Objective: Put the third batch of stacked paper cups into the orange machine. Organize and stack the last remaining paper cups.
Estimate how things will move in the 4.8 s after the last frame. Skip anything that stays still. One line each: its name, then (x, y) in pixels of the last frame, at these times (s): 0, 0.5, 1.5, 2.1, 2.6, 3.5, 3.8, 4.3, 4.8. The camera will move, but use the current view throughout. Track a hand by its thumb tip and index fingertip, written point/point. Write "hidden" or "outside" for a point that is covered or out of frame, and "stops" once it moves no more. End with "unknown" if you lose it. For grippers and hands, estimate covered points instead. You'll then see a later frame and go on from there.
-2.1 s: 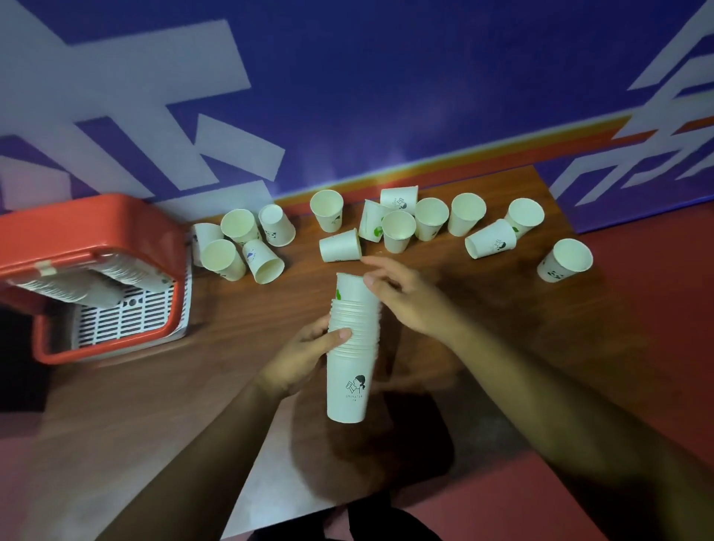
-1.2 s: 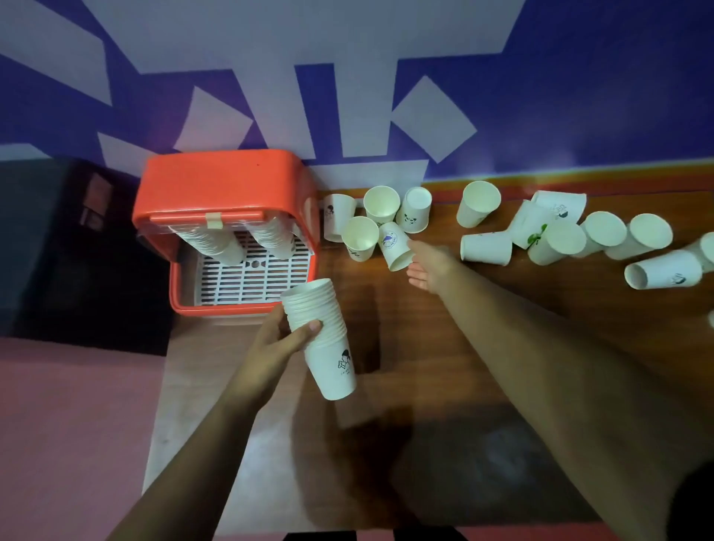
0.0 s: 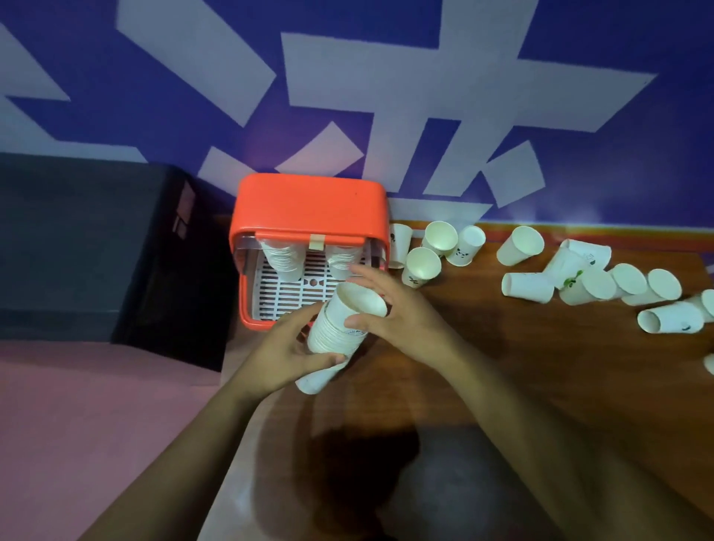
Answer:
tall stack of white paper cups: (331, 344) (289, 300) (283, 288) (291, 292) stops
white paper cup with percent sign: (421, 267) (421, 267) (421, 267) (421, 267) (421, 267) (416, 298) (421, 311) (418, 342) (475, 345)
white paper cup with panda print: (440, 238) (440, 238) (440, 238) (440, 238) (440, 238) (437, 239) (430, 255) (451, 280) (506, 324)
left hand: (344, 358)/(343, 307) (302, 322)/(283, 274) (289, 313)/(277, 272) (282, 337)/(267, 313) (439, 316)/(414, 295) (423, 304)/(415, 300) (431, 315)/(407, 281) (437, 347)/(415, 325) (492, 361)/(481, 326)
right hand: (344, 322)/(346, 269) (301, 297)/(310, 275) (294, 296)/(295, 288) (367, 329)/(372, 313) (501, 317)/(503, 301) (453, 257)/(450, 240) (452, 265)/(450, 255) (463, 289)/(473, 275) (535, 329)/(538, 303)

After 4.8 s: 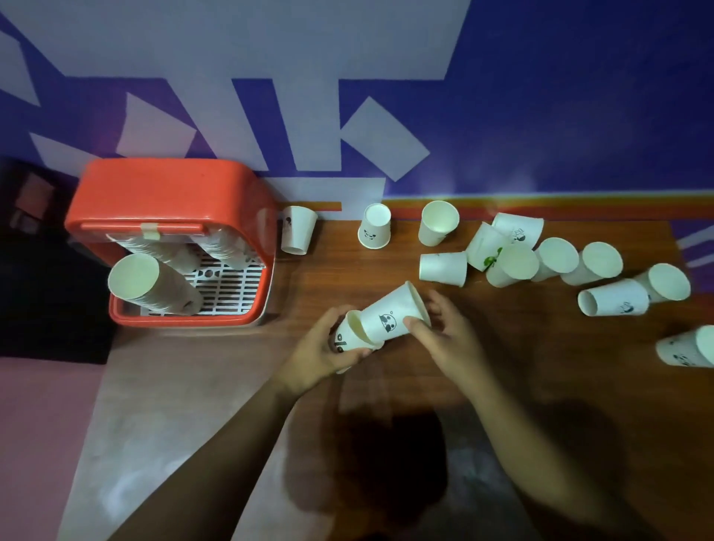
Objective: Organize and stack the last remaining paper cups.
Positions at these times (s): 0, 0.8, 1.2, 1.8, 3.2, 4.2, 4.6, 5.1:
white paper cup with percent sign: (353, 337) (398, 330) (377, 315) (410, 306) (471, 317) (424, 328) (399, 325) (367, 323)
white paper cup: (443, 268) (443, 268) (445, 261) (437, 291) hidden hidden hidden hidden
white paper cup with green print: (485, 247) (485, 247) (485, 247) (485, 247) (485, 247) (485, 247) (485, 247) (464, 244)
white paper cup: (554, 258) (554, 258) (554, 258) (554, 258) (554, 258) (471, 298) hidden hidden
left hand: (365, 355)/(359, 316) (403, 357)/(393, 320) (386, 336)/(370, 306) (410, 333)/(411, 290) (479, 339)/(466, 303) (434, 353)/(421, 317) (409, 346)/(395, 311) (376, 343)/(363, 313)
right hand: (406, 319)/(423, 288) (461, 289)/(472, 287) (451, 275)/(454, 282) (426, 313)/(439, 264) (543, 282)/(541, 273) (492, 307)/(493, 308) (452, 274)/(458, 268) (453, 260)/(482, 249)

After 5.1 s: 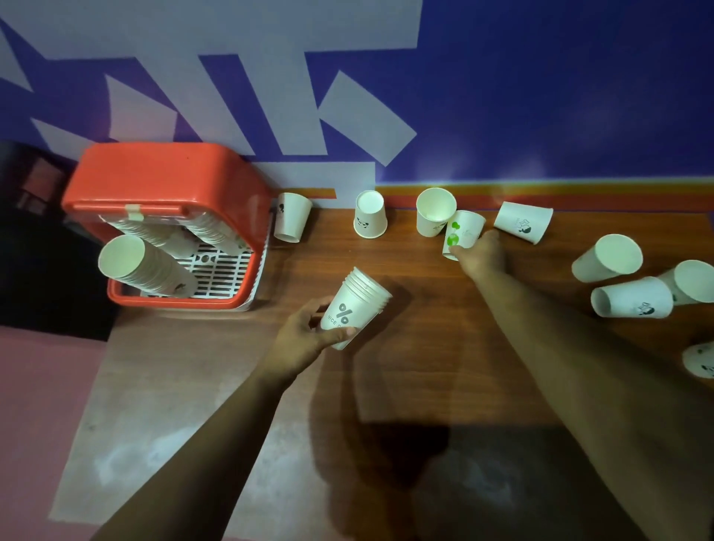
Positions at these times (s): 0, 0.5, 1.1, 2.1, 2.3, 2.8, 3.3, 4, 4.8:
white paper cup with percent sign: (348, 311) (354, 329) (338, 304) (319, 308) (309, 313) (353, 302) stops
white paper cup with panda face: (370, 214) (370, 214) (370, 214) (370, 214) (370, 214) (370, 214) (368, 215) (392, 239) (349, 251)
white paper cup with dark print: (291, 216) (291, 216) (291, 216) (291, 216) (291, 216) (291, 216) (296, 209) (315, 234) (338, 221)
white paper cup: (434, 211) (434, 211) (434, 211) (341, 276) hidden hidden hidden hidden hidden
white paper cup with green print: (462, 234) (417, 272) hidden hidden hidden hidden hidden hidden hidden
left hand: (352, 331)/(343, 300) (353, 349)/(349, 319) (341, 319)/(334, 290) (318, 325)/(313, 293) (317, 326)/(311, 291) (345, 322)/(343, 284) (309, 229)/(285, 203) (319, 247)/(294, 215) (324, 235)/(335, 231)
right hand: (449, 250)/(482, 239) (412, 295)/(435, 253) (374, 265)/(377, 251) (337, 273)/(332, 275) (312, 286)/(316, 270) (340, 316)/(350, 268) (361, 227)/(375, 189) (398, 225)/(405, 205) (357, 286)/(367, 253)

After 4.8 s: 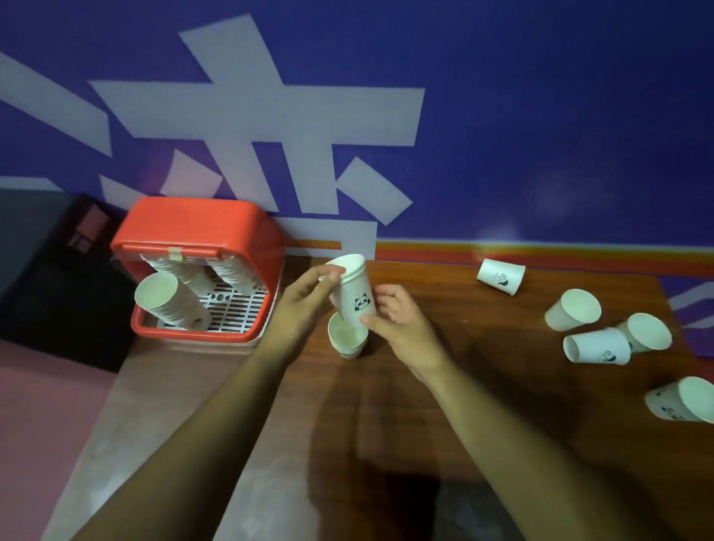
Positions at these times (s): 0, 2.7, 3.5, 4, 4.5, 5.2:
white paper cup: (572, 310) (572, 310) (575, 318) (541, 310) (387, 274) hidden
white paper cup with girl drawing: (597, 347) (603, 363) hidden hidden hidden hidden
white paper cup with green print: (644, 332) (644, 332) (633, 361) (568, 324) (489, 279) (382, 286)
white paper cup with black markings: (681, 399) (701, 334) hidden hidden hidden hidden
left hand: (340, 277)/(348, 275) (644, 386)/(626, 342) (596, 340)/(590, 299) (560, 330)/(538, 286) (417, 293)/(385, 250) (352, 364)/(317, 303)
right hand: (363, 321)/(372, 294) outside (643, 377)/(662, 341) unknown

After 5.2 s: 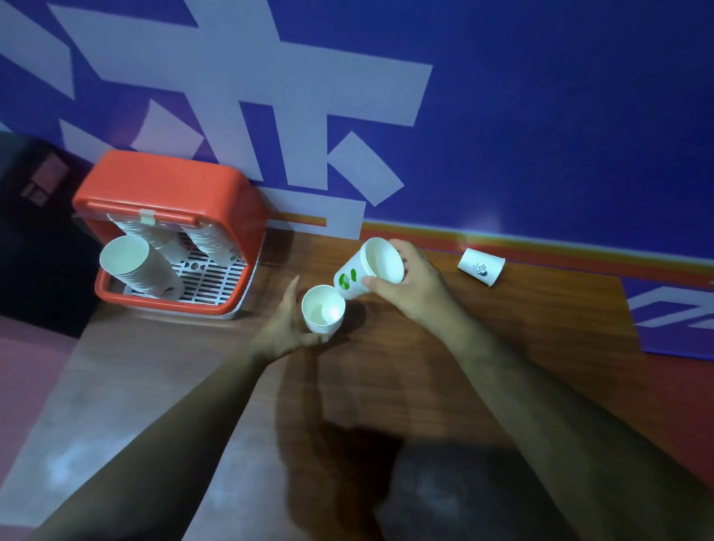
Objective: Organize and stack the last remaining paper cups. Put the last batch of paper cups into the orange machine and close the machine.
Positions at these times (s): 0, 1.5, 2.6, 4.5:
tall stack of white paper cups: (141, 268) (141, 268) (141, 268) (157, 267)
white paper cup with percent sign: (324, 320) (391, 324) (317, 341) (188, 268)
white paper cup with girl drawing: (482, 265) (472, 268) (377, 296) hidden
left hand: (330, 344)/(298, 280) (417, 304)/(403, 288) (337, 345)/(341, 304) (145, 294)/(134, 252)
right hand: (363, 280)/(382, 245) (495, 277)/(490, 277) (379, 314)/(389, 318) (171, 287)/(211, 250)

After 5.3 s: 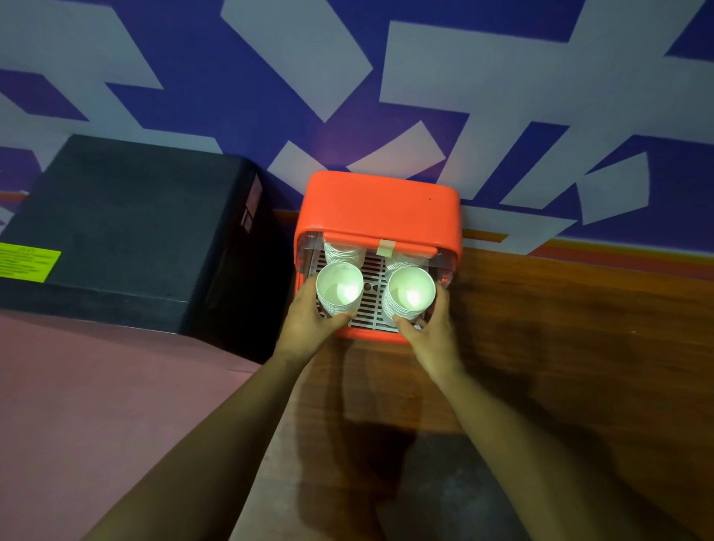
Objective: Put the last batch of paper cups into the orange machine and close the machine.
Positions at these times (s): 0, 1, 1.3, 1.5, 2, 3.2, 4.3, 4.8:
clear machine lid with orange handle: (379, 245) (379, 245) (378, 247) (375, 258) (370, 290) (369, 293) (371, 301) (370, 302)
left hand: (354, 313)/(333, 274) (348, 316)/(324, 271) (347, 309)/(334, 269) (347, 306)/(334, 270) (347, 306)/(334, 284) (351, 304)/(335, 276) (318, 288)/(307, 267) (320, 288)/(305, 268)
right hand: (393, 322)/(426, 282) (402, 271)/(422, 224) (388, 286)/(399, 245) (390, 299)/(398, 256) (392, 338)/(396, 293) (421, 314)/(414, 291) (421, 300)/(438, 296) (420, 301)/(436, 296)

